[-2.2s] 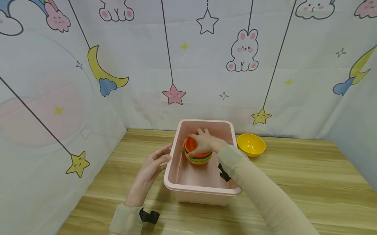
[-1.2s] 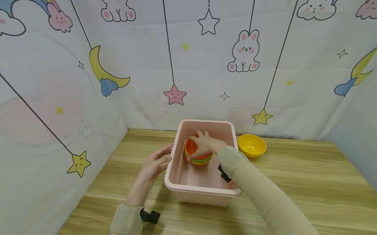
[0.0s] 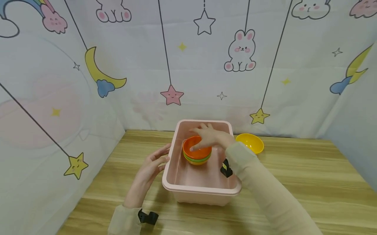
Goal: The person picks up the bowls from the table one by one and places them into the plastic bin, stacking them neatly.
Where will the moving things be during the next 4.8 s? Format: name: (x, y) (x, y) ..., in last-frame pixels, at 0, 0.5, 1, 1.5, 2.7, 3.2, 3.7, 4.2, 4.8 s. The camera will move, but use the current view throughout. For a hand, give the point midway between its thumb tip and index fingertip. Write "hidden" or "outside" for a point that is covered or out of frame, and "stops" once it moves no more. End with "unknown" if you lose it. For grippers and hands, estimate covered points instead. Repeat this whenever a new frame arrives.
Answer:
right hand: (186, 140) (186, 138) (189, 134) (195, 135) (213, 134) (219, 133) (227, 132) (232, 133) (235, 133)

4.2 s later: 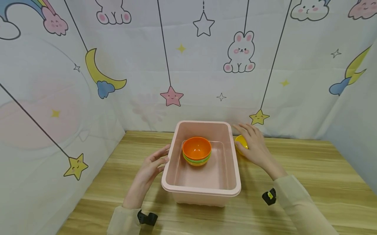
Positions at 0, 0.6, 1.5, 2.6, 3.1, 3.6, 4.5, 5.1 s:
right hand: (231, 133) (234, 134) (233, 137) (233, 139) (235, 141) (234, 140) (237, 143) (237, 144)

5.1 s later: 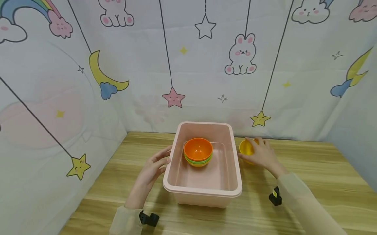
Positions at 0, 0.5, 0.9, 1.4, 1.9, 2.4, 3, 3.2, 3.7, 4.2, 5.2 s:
yellow plastic bowl: (253, 151) (253, 150) (254, 150) (255, 149) (254, 146) (253, 143) (250, 139) (248, 138) (242, 136) (236, 133) (222, 131)
right hand: (238, 145) (238, 144) (238, 144) (239, 144) (238, 142) (238, 138) (234, 136) (232, 135) (226, 134) (219, 132) (207, 129)

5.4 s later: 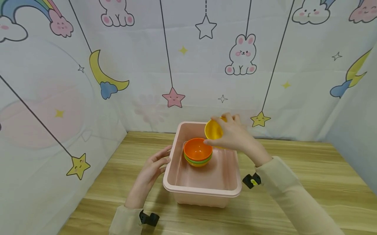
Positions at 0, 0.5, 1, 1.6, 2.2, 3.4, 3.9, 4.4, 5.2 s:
yellow plastic bowl: (219, 131) (214, 131) (210, 132) (205, 133) (201, 138) (196, 139) (195, 142) (196, 144) (196, 146)
right hand: (204, 129) (200, 129) (196, 129) (190, 129) (187, 132) (182, 136) (181, 138) (181, 141) (182, 143)

